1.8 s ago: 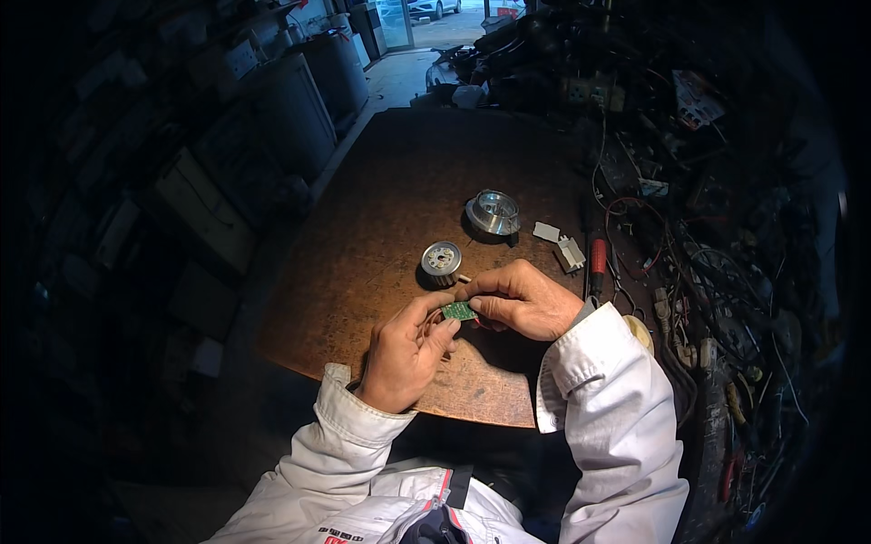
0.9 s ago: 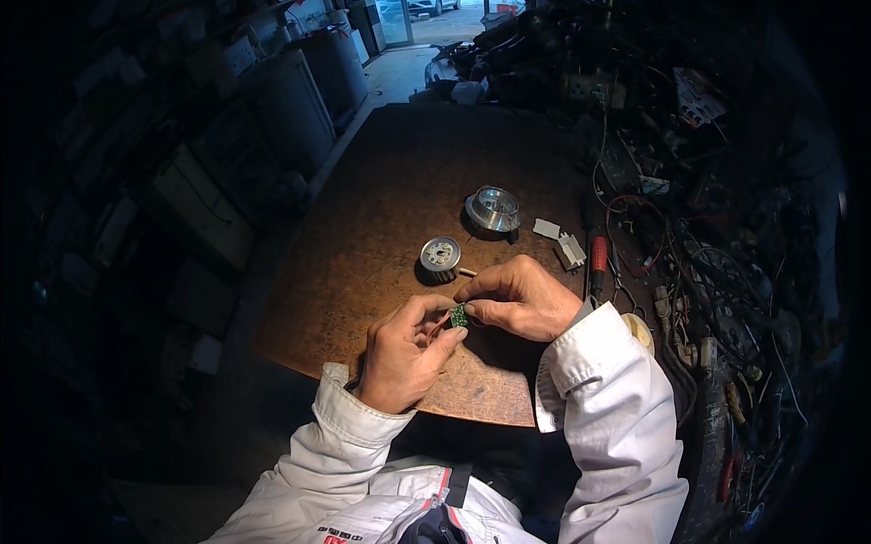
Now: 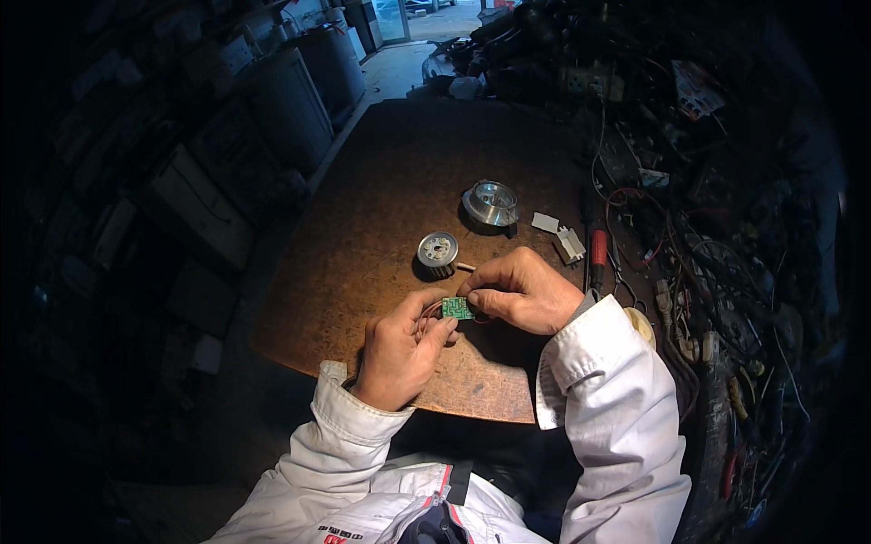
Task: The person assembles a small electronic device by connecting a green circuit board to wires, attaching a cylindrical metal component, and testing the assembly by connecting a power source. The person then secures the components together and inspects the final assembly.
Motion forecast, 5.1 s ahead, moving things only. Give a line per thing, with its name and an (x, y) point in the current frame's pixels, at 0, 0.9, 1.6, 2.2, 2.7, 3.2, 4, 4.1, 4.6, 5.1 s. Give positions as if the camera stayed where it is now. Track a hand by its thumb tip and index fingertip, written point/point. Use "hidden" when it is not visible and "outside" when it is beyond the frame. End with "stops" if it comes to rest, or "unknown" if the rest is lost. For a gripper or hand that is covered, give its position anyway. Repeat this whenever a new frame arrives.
left hand: (452, 321)/(447, 298) (448, 321)/(445, 299) (449, 320)/(446, 297) (454, 324)/(452, 297) (452, 324)/(451, 295) (453, 324)/(452, 296) (455, 324)/(450, 297) (458, 328)/(449, 298) (410, 325)/(429, 304) (423, 348)/(434, 331)
right hand: (472, 298)/(458, 297) (476, 300)/(458, 298) (471, 301)/(457, 298) (471, 302)/(462, 299) (466, 305)/(462, 296) (473, 306)/(466, 299) (477, 309)/(469, 302) (476, 313)/(469, 304) (469, 323)/(465, 307) (465, 321)/(464, 304)

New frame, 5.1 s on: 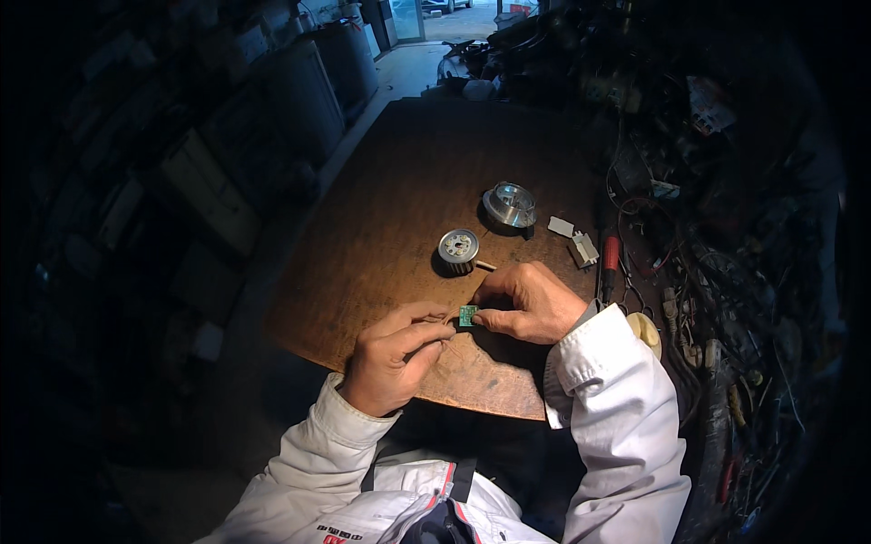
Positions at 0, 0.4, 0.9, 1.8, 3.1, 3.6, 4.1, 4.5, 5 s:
small green circuit board with wires: (467, 316) (467, 314) (441, 308) (429, 289) (525, 337) stops
cylindrical metal LED module: (457, 252) (457, 252) (457, 252) (457, 252) (483, 271) stops
left hand: (437, 343)/(450, 327) (438, 341)/(443, 330) (442, 346)/(436, 337) (451, 356)/(442, 342) (484, 297)/(484, 243) (485, 299)/(480, 247) (488, 301)/(480, 246) (484, 296)/(483, 246) (483, 292)/(482, 245)
right hand: (479, 319)/(478, 302) (479, 330)/(479, 303) (463, 347)/(462, 329) (461, 351)/(471, 338) (494, 288)/(491, 251) (493, 280)/(487, 254) (494, 275)/(485, 261) (497, 274)/(490, 256) (496, 274)/(494, 259)

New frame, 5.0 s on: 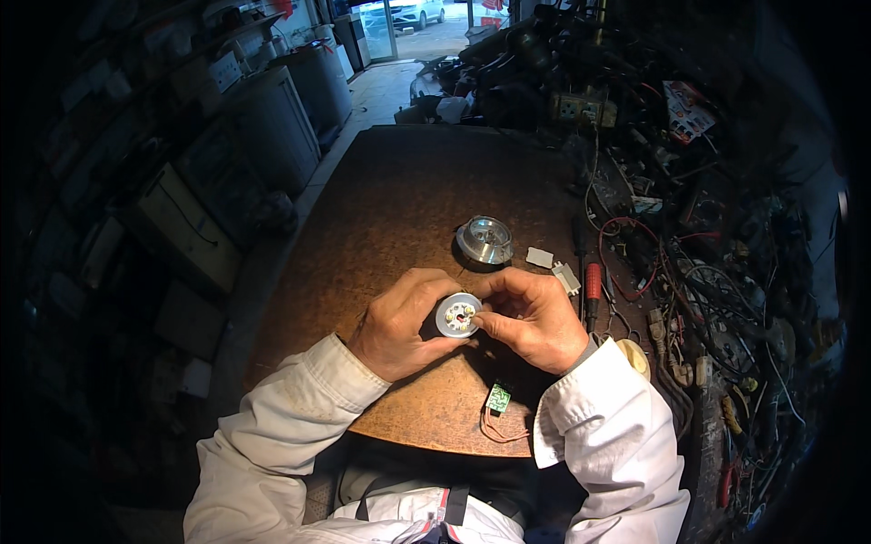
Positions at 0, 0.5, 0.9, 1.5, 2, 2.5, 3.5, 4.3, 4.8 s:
right hand: (474, 315)/(471, 299) (472, 318)/(472, 301) (475, 318)/(472, 302) (474, 309)/(470, 294) (476, 306)/(471, 293) (477, 310)/(468, 294) (477, 310)/(465, 295) (471, 324)/(471, 280) (471, 322)/(476, 261)

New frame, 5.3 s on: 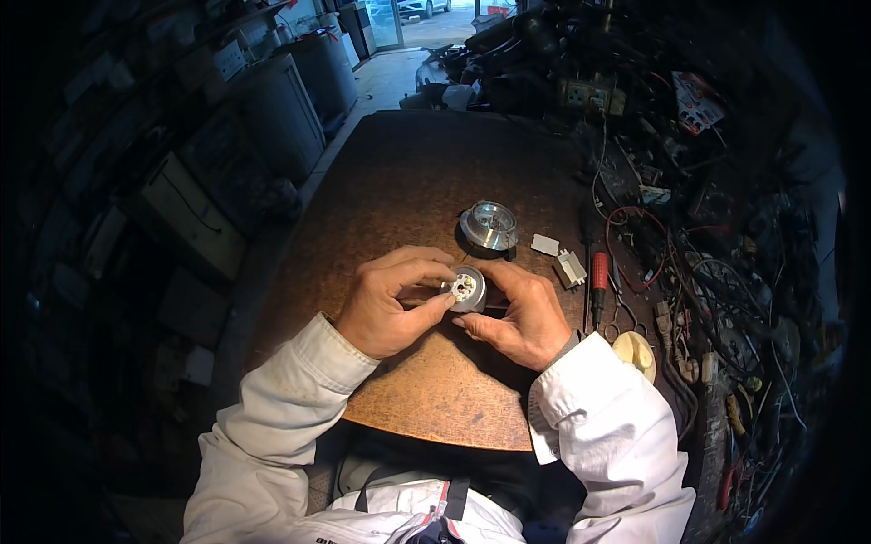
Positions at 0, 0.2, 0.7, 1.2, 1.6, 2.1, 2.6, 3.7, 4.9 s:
cylindrical metal LED module: (467, 290) (467, 290) (467, 290) (467, 291) (466, 292) (468, 294) (471, 293) (466, 287) (403, 261)
left hand: (448, 300)/(456, 272) (447, 302)/(455, 288) (447, 304)/(453, 291) (448, 306)/(453, 292) (453, 306)/(452, 287) (456, 306)/(454, 275) (453, 305)/(457, 280) (450, 295)/(449, 275) (403, 273)/(397, 236)
right hand: (459, 321)/(467, 271) (459, 320)/(469, 274) (457, 320)/(466, 274) (457, 320)/(467, 275) (458, 318)/(469, 270) (458, 320)/(466, 265) (462, 320)/(466, 266) (456, 318)/(465, 269) (511, 351)/(539, 325)

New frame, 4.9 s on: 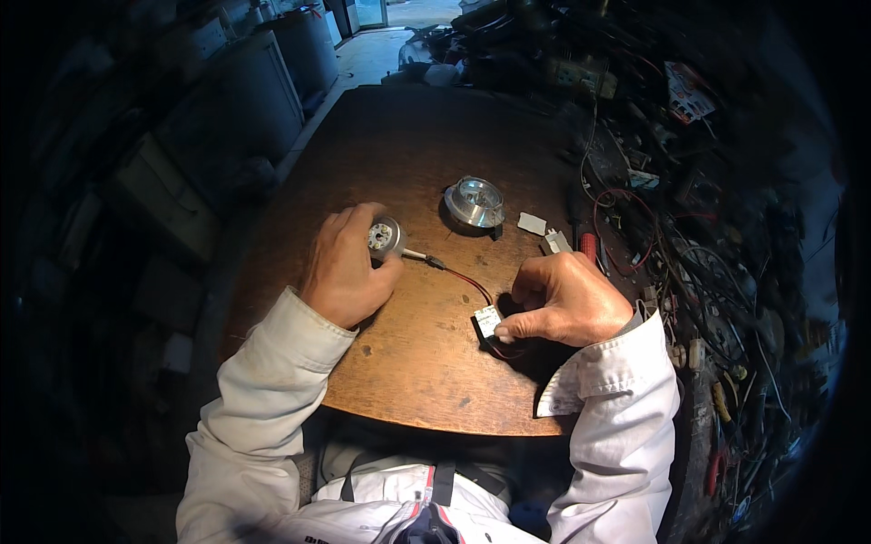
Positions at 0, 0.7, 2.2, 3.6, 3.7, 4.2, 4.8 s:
small green circuit board with wires: (489, 322) (481, 314) (503, 344) stops
left hand: (384, 251)/(378, 212) (410, 263)/(419, 233) (422, 264)/(424, 252) (436, 283)/(443, 269) stops
right hand: (497, 332)/(525, 306) (471, 329)/(500, 305) (483, 276)/(490, 270) (465, 284)/(456, 273) (465, 284)/(456, 273) (464, 288)/(462, 273) (467, 287)/(465, 273)

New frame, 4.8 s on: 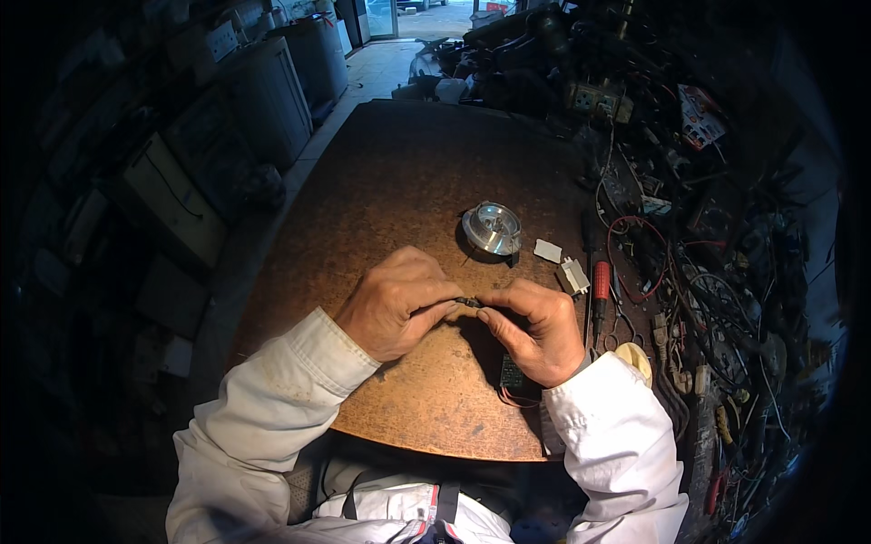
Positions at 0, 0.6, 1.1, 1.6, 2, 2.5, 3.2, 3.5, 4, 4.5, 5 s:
cylindrical metal LED module: hidden hidden hidden hidden hidden hidden hidden hidden hidden (430, 314) (411, 286)
left hand: (450, 309)/(456, 295) (454, 315)/(458, 306) (452, 322)/(452, 308) (450, 315)/(448, 306) (450, 318)/(450, 306) (451, 317)/(451, 306) (453, 319)/(452, 309) (455, 323)/(452, 311) (466, 337)/(461, 326) (448, 325)/(448, 281) (439, 296)/(436, 252)
right hand: (482, 314)/(480, 300) (479, 322)/(479, 322) (486, 322)/(486, 314) (487, 319)/(487, 309) (485, 320)/(484, 313) (484, 321)/(483, 314) (483, 321)/(481, 316) (482, 324)/(482, 318) (474, 330)/(477, 325) (492, 301)/(494, 293) (637, 335)/(636, 321)

